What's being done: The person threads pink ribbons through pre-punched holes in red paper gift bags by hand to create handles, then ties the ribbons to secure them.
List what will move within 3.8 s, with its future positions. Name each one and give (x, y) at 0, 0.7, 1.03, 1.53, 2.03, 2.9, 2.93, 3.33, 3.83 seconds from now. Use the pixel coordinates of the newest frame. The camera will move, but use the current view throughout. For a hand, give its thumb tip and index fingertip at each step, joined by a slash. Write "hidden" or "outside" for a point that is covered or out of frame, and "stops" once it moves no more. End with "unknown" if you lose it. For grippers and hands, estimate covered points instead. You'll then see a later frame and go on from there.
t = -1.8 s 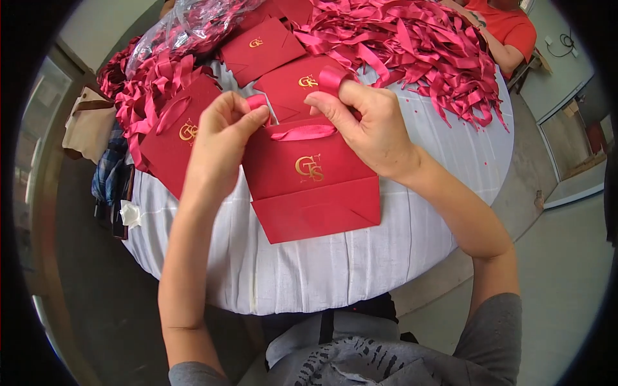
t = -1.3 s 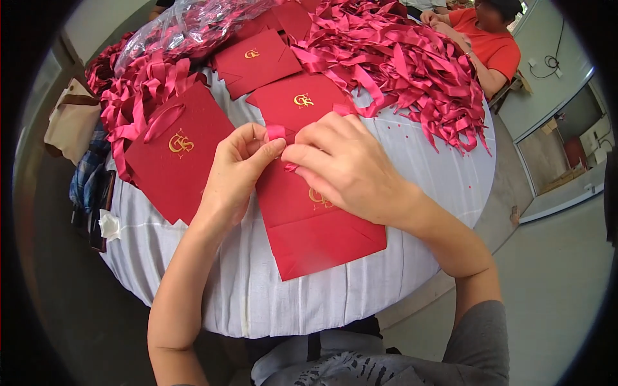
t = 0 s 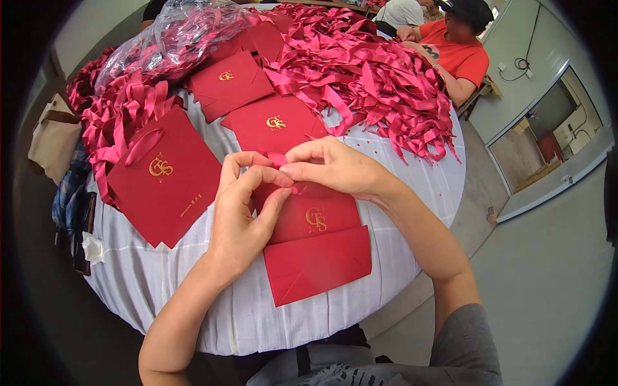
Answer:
red paper gift bag: (313, 236) (318, 247) (313, 243) (309, 227) (305, 240) (336, 253) (335, 252) (307, 171) (247, 188)
pink satin ribbon: (279, 162) (286, 182) (284, 158) (294, 180) (304, 179) (332, 171) (331, 171) (256, 136) hidden
left hand: (284, 194)/(282, 182) (284, 206)/(282, 182) (283, 198)/(267, 165) (266, 184)/(272, 160) (274, 193)/(268, 153) (292, 218)/(267, 159) (297, 217)/(273, 157) (242, 163)/(244, 129) (264, 193)/(272, 182)
right hand: (286, 174)/(286, 181) (274, 178)/(274, 185) (286, 152)/(279, 153) (340, 97)/(331, 102) (310, 132)/(290, 169) (320, 111)/(297, 121) (328, 109)/(311, 121) (327, 111)/(297, 135) (301, 136)/(293, 133)

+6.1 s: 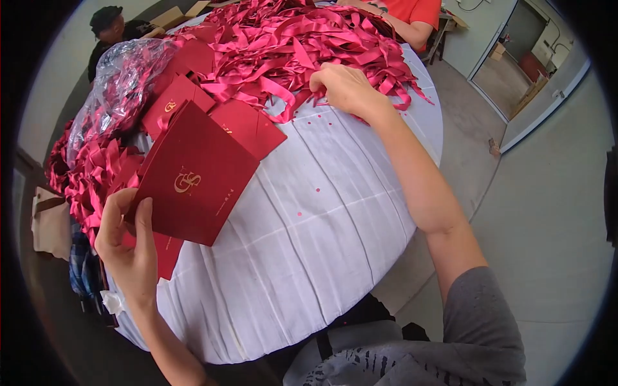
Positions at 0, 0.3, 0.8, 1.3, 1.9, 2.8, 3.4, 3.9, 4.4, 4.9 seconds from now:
red paper gift bag: (196, 176) (190, 178) (193, 182) (223, 204) (221, 204) (223, 175) (217, 210) (222, 210) (227, 197) (214, 205)
pink satin ribbon: (314, 95) (309, 94) (274, 89) (234, 172) (236, 187) (239, 201) (242, 221) (233, 243) (222, 212) (193, 213)
left hand: (146, 201)/(142, 194) (141, 200)/(136, 193) (150, 199)/(144, 182) (179, 198)/(183, 177) (183, 202)/(186, 178) (200, 220)/(191, 195) (191, 215)/(181, 200) (197, 207)/(179, 199) (203, 211)/(192, 194) (193, 208)/(185, 196)
right hand: (328, 93)/(319, 89) (319, 97)/(318, 91) (279, 63)/(281, 64) (211, 177)/(208, 170) (216, 187)/(221, 186) (212, 200)/(220, 194) (201, 187)/(213, 176) (191, 183)/(202, 184) (120, 127)/(126, 128) (193, 219)/(222, 199)

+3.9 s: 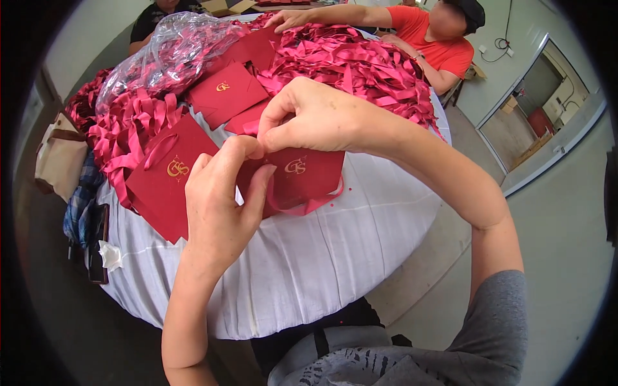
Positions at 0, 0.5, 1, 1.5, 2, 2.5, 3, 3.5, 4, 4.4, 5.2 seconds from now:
red paper gift bag: (295, 174) (300, 165) (285, 169) (300, 159) (311, 154) (301, 163) (300, 169) (306, 167) (305, 168) (303, 167) (315, 170)
pink satin ribbon: (290, 207) (286, 179) (274, 168) (312, 178) (375, 166) (316, 195) (312, 188) (311, 178) (309, 175) (311, 174) (314, 180)
left hand: (268, 168)/(260, 154) (271, 173)/(274, 152) (262, 168)/(264, 154) (264, 153)/(257, 149) (292, 129)/(295, 113) (293, 134)/(299, 122) (295, 140)/(302, 129) (294, 139)/(303, 129) (301, 145)/(307, 131) (293, 142)/(302, 129) (302, 147)/(310, 130)
right hand: (270, 145)/(273, 151) (220, 74)/(219, 79) (277, 170)/(299, 164) (373, 207)/(369, 209) (430, 187)/(433, 172) (341, 153)/(334, 158) (321, 156)/(320, 163) (323, 152)/(322, 163) (328, 151)/(332, 160) stops

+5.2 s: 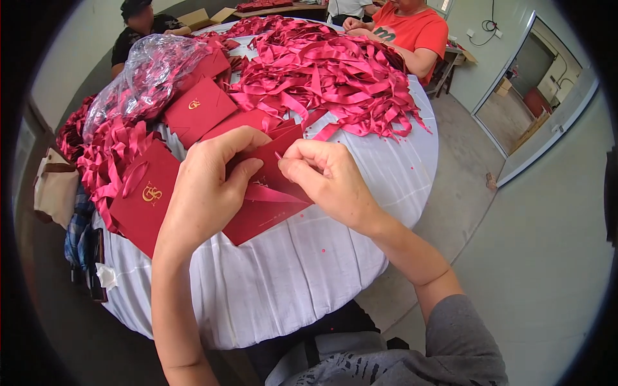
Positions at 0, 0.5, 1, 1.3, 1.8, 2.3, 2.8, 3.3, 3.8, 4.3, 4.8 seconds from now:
red paper gift bag: (267, 185) (264, 186) (276, 193) (282, 194) (281, 192) (286, 192) (283, 191) (285, 196) (277, 196) (276, 196) (283, 211)
pink satin ribbon: (270, 195) (276, 199) (308, 199) (312, 196) (288, 175) (276, 138) (284, 147) (271, 139) (283, 126) (267, 167) (268, 173)
left hand: (252, 163)/(259, 145) (256, 166)/(265, 141) (265, 182)/(265, 152) (269, 184)/(270, 158) (270, 188)/(275, 176) (280, 193)/(268, 184) (284, 187)/(270, 180) (287, 192)/(269, 185) (275, 181)/(263, 171) (214, 148)/(233, 176) (234, 163)/(236, 168)
right hand: (283, 164)/(288, 176) (279, 158)/(284, 158) (285, 173)/(289, 166) (288, 166)/(297, 161) (260, 96)/(259, 103) (273, 70)/(279, 88) (320, 104)/(303, 155) (272, 149)/(254, 150) (269, 125)/(260, 131) (285, 118)/(277, 125) (284, 131)/(280, 134)

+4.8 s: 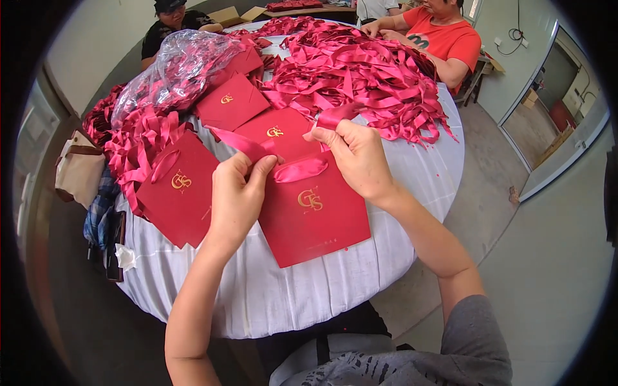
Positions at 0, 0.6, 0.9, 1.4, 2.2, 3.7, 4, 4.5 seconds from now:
red paper gift bag: (311, 207) (201, 188) (169, 206) stops
pink satin ribbon: (299, 170) (177, 161) (156, 183) stops
red paper gift bag: (275, 133) (275, 133) (275, 133) (275, 133) (276, 142) (268, 198) (264, 198) (272, 185)
pink satin ribbon: (351, 140) (351, 140) (351, 140) (351, 140) (336, 153) (289, 159) (287, 162) (272, 171)
left hand: (267, 158)/(268, 163) (136, 165)/(141, 152) (139, 206)/(117, 194) (165, 233)/(123, 210) (259, 131)/(253, 120) (233, 190)/(243, 175) (223, 191)/(228, 176) (236, 175)/(243, 167)
right hand: (317, 130)/(314, 133) (196, 108)/(198, 110) (200, 164)/(217, 139) (218, 166)/(228, 147) (332, 158)/(334, 153) (289, 159)/(294, 153) (289, 159)/(294, 152) (274, 163)/(277, 158)

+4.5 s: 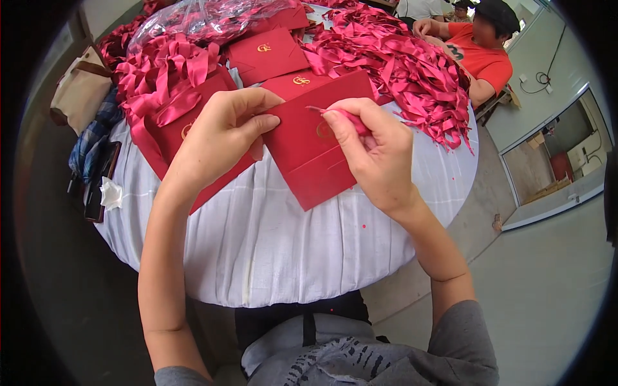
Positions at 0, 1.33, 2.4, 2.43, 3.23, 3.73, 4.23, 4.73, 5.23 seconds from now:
red paper gift bag: (317, 140) (329, 142) (329, 157) (327, 157) (340, 163) (336, 163) (348, 152) (336, 152) (343, 146)
pink satin ribbon: (350, 120) (351, 131) (384, 120) (390, 117) (434, 202) (435, 215) (401, 172) (452, 158) (447, 180)
left hand: (276, 121)/(283, 115) (292, 144)/(301, 120) (299, 146)/(310, 122) (299, 144)/(310, 120) (308, 150)/(315, 131) (305, 156)/(311, 133) (319, 167)/(335, 149) (306, 158)/(321, 140) (303, 146)/(316, 132)
right hand: (329, 117)/(333, 113) (318, 143)/(333, 148) (318, 136)/(334, 134) (318, 137)/(336, 132) (333, 130)/(330, 133) (326, 133)/(325, 139) (289, 60)/(285, 74) (350, 26)/(351, 43) (354, 203)/(363, 194)

